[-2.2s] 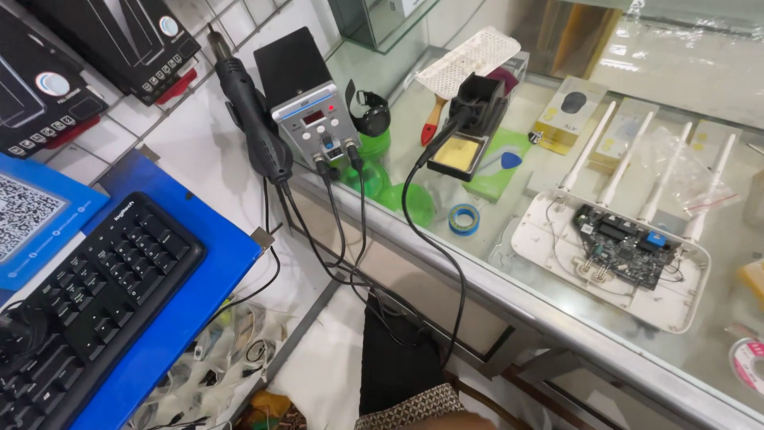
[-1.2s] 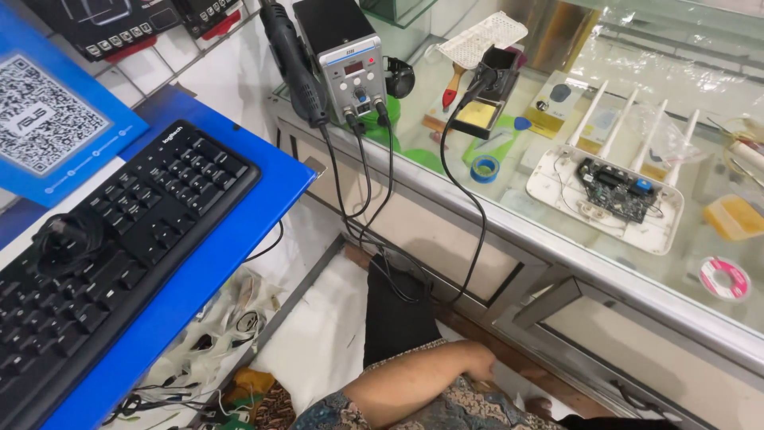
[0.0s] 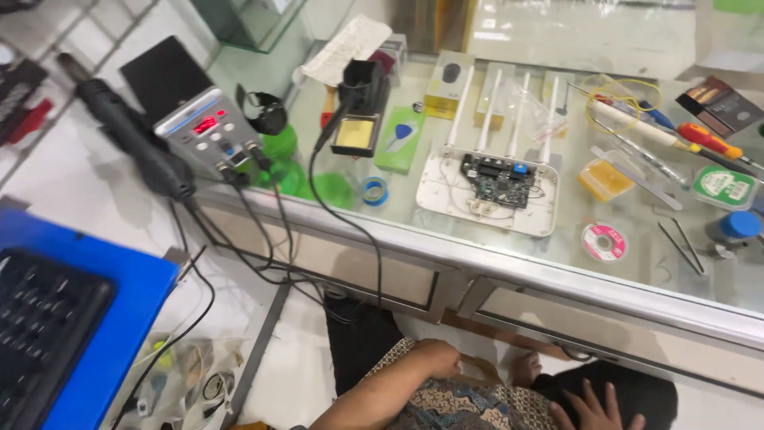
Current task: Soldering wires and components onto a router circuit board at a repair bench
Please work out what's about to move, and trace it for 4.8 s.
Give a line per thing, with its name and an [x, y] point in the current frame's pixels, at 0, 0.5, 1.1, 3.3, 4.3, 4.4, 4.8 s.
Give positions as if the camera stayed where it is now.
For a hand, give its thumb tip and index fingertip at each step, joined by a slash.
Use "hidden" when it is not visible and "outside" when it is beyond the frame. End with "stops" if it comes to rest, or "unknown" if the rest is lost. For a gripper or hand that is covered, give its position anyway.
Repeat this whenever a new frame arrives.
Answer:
left hand: [456, 372]/[449, 370] [497, 328]/[498, 323] [457, 212]/[449, 214] [310, 177]/[305, 156] [360, 157]/[338, 131] [356, 159]/[344, 149] [347, 159]/[311, 107]
right hand: [553, 405]/[562, 388] [611, 327]/[610, 325] [589, 258]/[628, 229] [648, 263]/[630, 274] [603, 251]/[620, 248] [612, 249]/[623, 246] [677, 229]/[691, 214]

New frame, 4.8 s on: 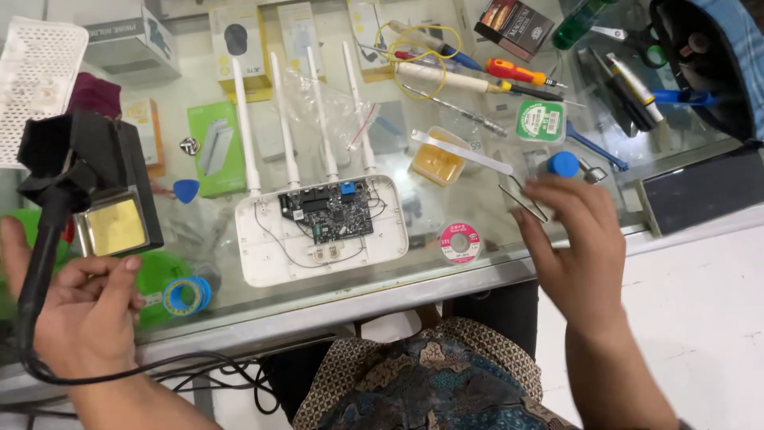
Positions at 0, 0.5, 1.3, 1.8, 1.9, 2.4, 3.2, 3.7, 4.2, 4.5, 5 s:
flat metal spatula: [463, 152] [459, 150] [385, 212] [401, 188] [404, 187] [410, 185] [315, 228] [279, 272] [285, 270] stops
left hand: [131, 262]/[13, 229] [85, 391]/[6, 401] [390, 236]/[391, 202] [396, 191]/[409, 176] [400, 191]/[414, 174] [406, 189]/[419, 170] [314, 241]/[315, 226] [265, 296]/[282, 263] [272, 290]/[296, 257] stops
right hand: [516, 209]/[523, 192] [481, 167]/[478, 153] [440, 208]/[474, 133] [438, 194]/[451, 140] [438, 194]/[450, 140] [437, 196]/[447, 142] [427, 200]/[458, 128] [436, 196]/[424, 195] [438, 195]/[428, 190] stops

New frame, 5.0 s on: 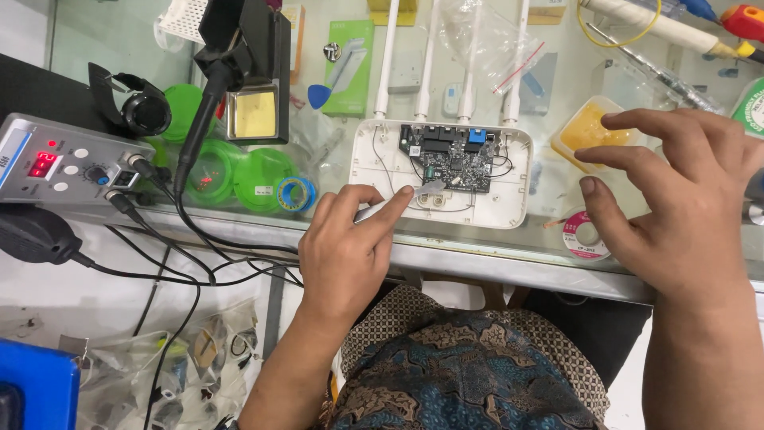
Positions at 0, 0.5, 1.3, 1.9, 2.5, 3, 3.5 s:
flat metal spatula: [398, 202] [392, 208] [398, 212] [402, 204] [396, 215] [390, 215] [417, 212]
left hand: [374, 218]/[410, 192] [373, 221]/[406, 199] [394, 218]/[405, 199] [387, 225]/[414, 193] [380, 227]/[408, 205] [385, 219]/[396, 203] [407, 220]/[419, 199]
right hand: [591, 171]/[587, 158] [550, 191]/[545, 179] [555, 194]/[539, 190] [563, 195]/[542, 186] [554, 198]/[532, 189] [573, 193]/[545, 184] [569, 196]/[543, 184]

